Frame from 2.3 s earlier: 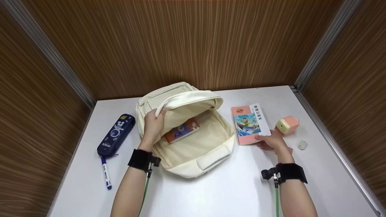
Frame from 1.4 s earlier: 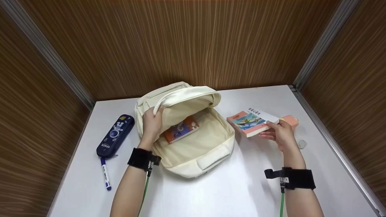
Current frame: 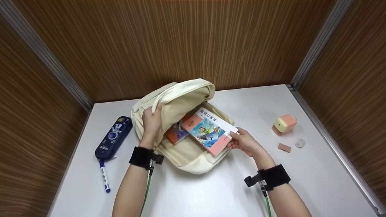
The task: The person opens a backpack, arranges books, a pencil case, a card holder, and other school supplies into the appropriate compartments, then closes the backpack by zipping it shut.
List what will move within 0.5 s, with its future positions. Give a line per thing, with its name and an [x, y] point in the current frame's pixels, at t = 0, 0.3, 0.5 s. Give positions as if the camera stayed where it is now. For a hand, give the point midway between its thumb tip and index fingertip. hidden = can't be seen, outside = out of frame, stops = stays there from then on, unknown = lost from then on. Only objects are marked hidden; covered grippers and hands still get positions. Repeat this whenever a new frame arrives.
pink illustrated book: [210, 131] [203, 134] [199, 132]
right hand: [232, 131] [226, 132] [221, 130]

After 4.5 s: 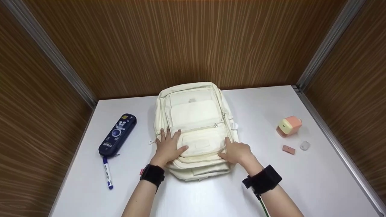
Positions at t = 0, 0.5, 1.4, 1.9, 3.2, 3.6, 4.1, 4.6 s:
left hand: [188, 136] [188, 135] [160, 131] [161, 137] [160, 159] [163, 154] [163, 160] [174, 169]
right hand: [226, 145] [224, 144] [203, 139] [203, 139] [203, 139] [202, 136] stops

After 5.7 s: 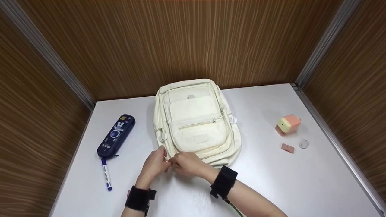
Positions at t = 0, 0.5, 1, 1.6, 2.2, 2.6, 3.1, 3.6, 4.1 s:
left hand: [171, 159] [174, 152] [164, 150] [164, 147] [163, 145] stops
right hand: [176, 165] [177, 163] [176, 165] [174, 165] [179, 167] [182, 170] [178, 168] [169, 166] [189, 172]

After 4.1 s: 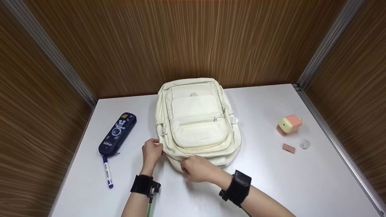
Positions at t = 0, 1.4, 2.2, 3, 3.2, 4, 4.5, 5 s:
left hand: [164, 142] [182, 148] [188, 147] [189, 149] [194, 151] [206, 150] stops
right hand: [191, 171] [199, 161] [208, 158] [226, 158] [225, 157] [221, 157] [224, 157] [241, 153]

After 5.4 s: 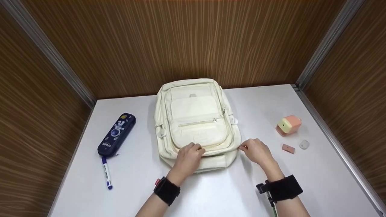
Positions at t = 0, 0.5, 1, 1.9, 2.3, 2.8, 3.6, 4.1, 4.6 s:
left hand: [206, 150] [221, 152] [220, 154] [221, 155] [221, 156] [220, 156] [201, 144] stops
right hand: [244, 147] [243, 147] [247, 141] [242, 123] [239, 117] [238, 114] [226, 112] [231, 114] [232, 117]

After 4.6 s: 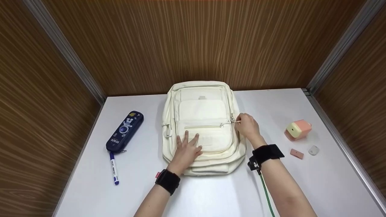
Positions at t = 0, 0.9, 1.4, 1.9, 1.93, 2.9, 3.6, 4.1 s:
left hand: [206, 149] [205, 148] [205, 148] [204, 140] [204, 140] [203, 137] [205, 138] [205, 143]
right hand: [240, 121] [241, 124] [243, 136] [242, 130] [243, 130] [238, 149] [218, 152] [211, 156]

